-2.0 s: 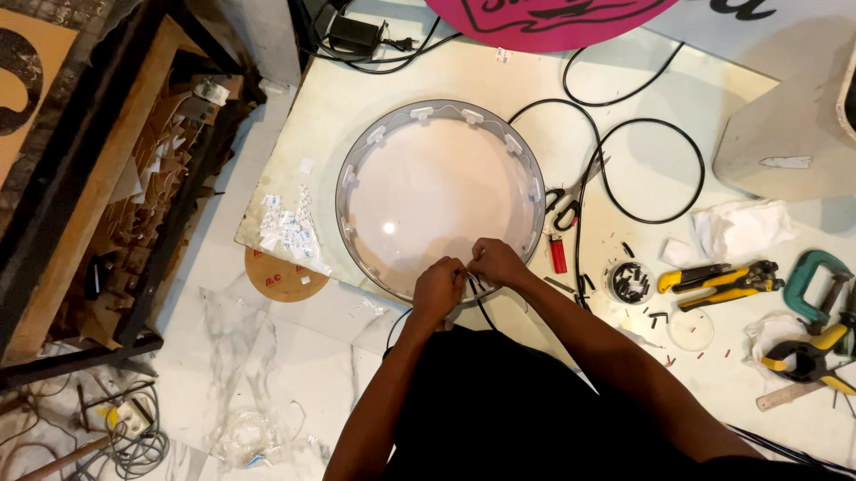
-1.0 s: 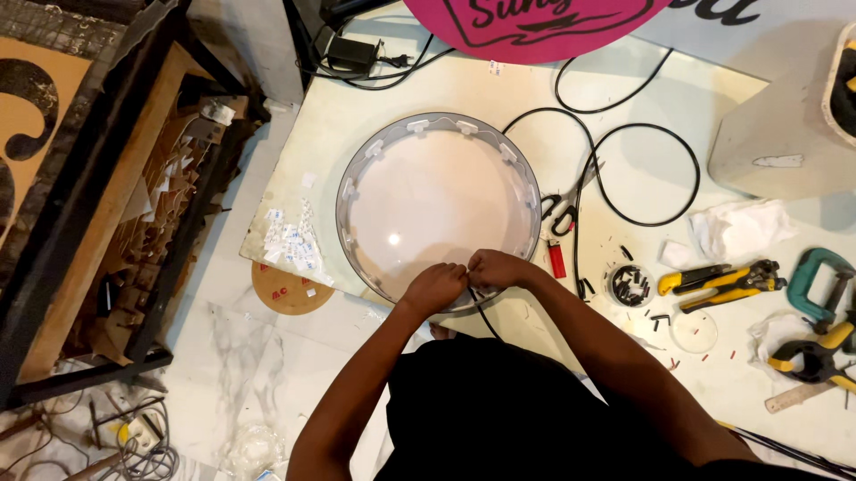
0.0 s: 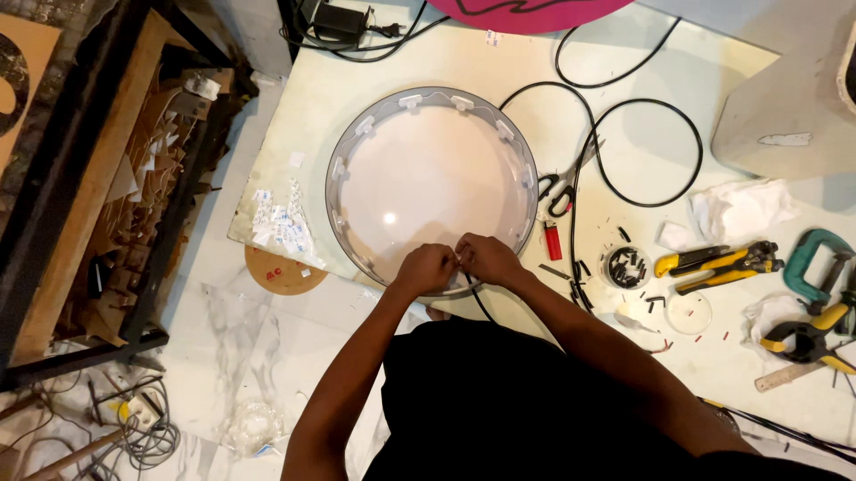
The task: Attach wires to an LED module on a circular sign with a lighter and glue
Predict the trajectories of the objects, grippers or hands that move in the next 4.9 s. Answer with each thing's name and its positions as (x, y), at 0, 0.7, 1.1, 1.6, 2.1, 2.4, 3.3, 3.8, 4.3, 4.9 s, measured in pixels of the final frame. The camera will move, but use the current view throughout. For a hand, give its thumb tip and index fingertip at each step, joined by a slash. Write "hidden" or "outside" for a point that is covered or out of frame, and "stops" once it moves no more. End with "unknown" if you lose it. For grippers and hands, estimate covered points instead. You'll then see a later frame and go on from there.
right hand: (463, 265)/(461, 253) (464, 265)/(461, 249) (472, 263)/(462, 251) (466, 264)/(460, 251) (473, 265)/(462, 251) (468, 262)/(462, 251) (464, 266)/(460, 249) (472, 248)/(471, 243) (470, 267)/(475, 269) (464, 269)/(468, 261)

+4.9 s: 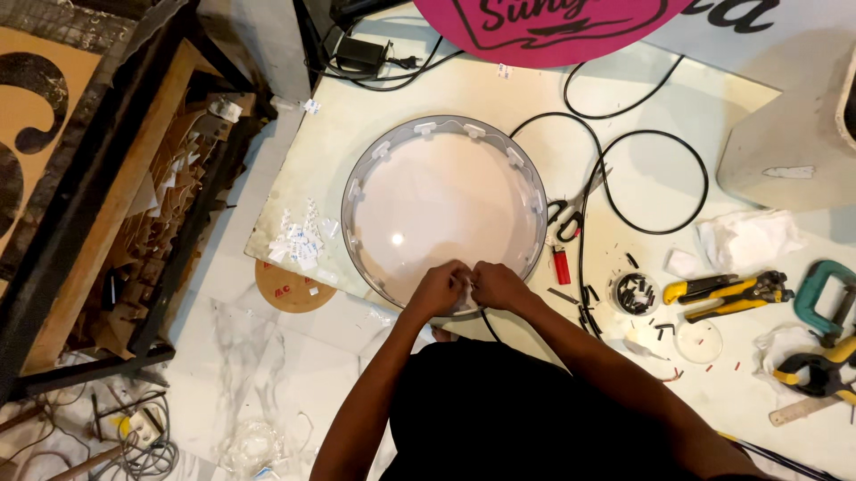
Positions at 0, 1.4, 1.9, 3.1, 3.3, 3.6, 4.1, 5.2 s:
left hand: (457, 279)/(468, 274) (466, 278)/(468, 283) (471, 289)/(472, 287) stops

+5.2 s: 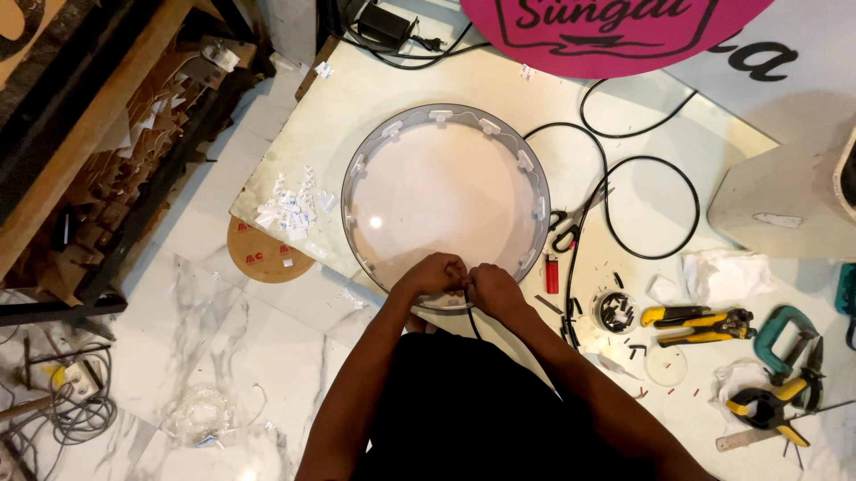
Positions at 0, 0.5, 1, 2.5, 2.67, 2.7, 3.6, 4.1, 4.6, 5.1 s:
right hand: (474, 284)/(472, 288) (471, 285)/(471, 287) (455, 290)/(461, 273) (472, 288)/(472, 286) (471, 286)/(473, 284) (471, 286)/(473, 284) (479, 278)/(479, 289) (475, 278)/(476, 288) (473, 290)/(474, 292) (472, 286)/(474, 290)

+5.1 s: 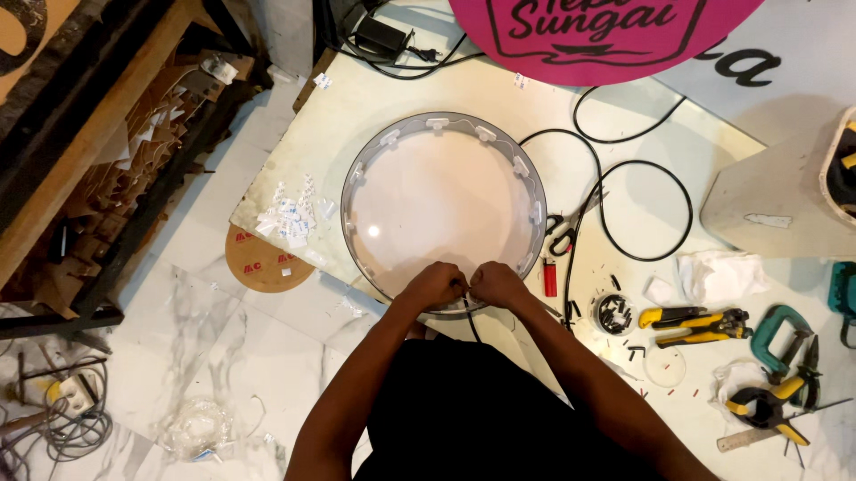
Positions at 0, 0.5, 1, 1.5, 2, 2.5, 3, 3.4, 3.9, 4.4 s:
left hand: (463, 289)/(464, 291) (461, 289)/(461, 291) (459, 292)/(459, 296) (460, 293)/(461, 294) (466, 294)/(466, 279) (467, 293)/(468, 277) (461, 293)/(459, 290) (458, 292)/(456, 291) (466, 294)/(462, 290) (458, 283)/(470, 273)
right hand: (472, 291)/(474, 294) (474, 286)/(477, 294) (475, 285)/(476, 296) (474, 285)/(478, 296) (471, 291)/(475, 280) stops

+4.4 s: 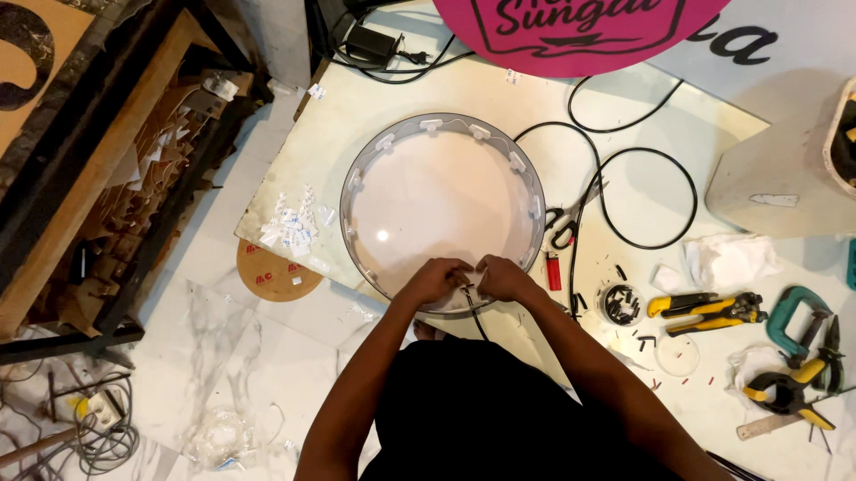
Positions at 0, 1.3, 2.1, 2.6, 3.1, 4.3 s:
red lighter: (554, 271) (554, 271) (551, 263) (516, 249) (477, 272) (475, 272)
left hand: (460, 282)/(472, 271) (464, 287)/(469, 274) (455, 294)/(461, 293) (466, 312)/(468, 301) (468, 311)/(469, 303) (451, 259)/(457, 252)
right hand: (480, 295)/(479, 275) (474, 277)/(476, 289) (550, 275)/(568, 266) (521, 261)/(511, 235) (475, 277)/(467, 276) (474, 274)/(463, 270)

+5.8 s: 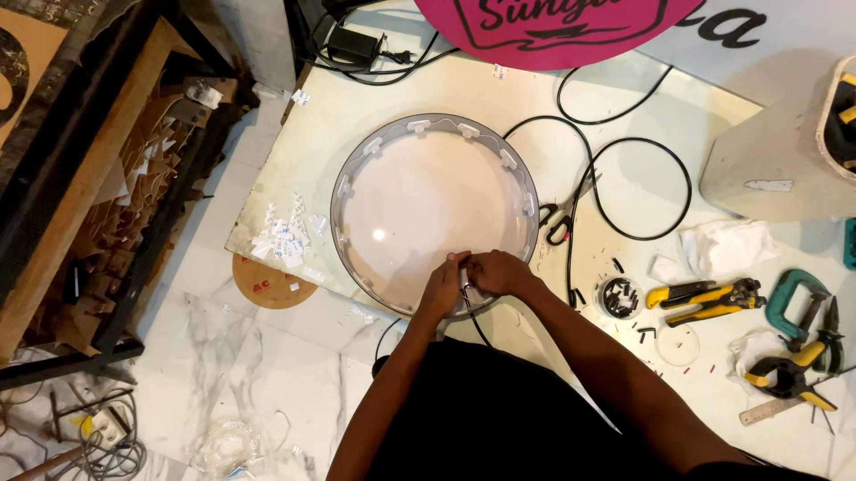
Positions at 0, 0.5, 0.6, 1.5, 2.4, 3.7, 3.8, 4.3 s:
right hand: (468, 272)/(474, 275) (470, 270)/(472, 274) (468, 270)/(473, 274) (456, 277)/(461, 284) (459, 281)/(472, 288) (462, 288)/(475, 286) stops

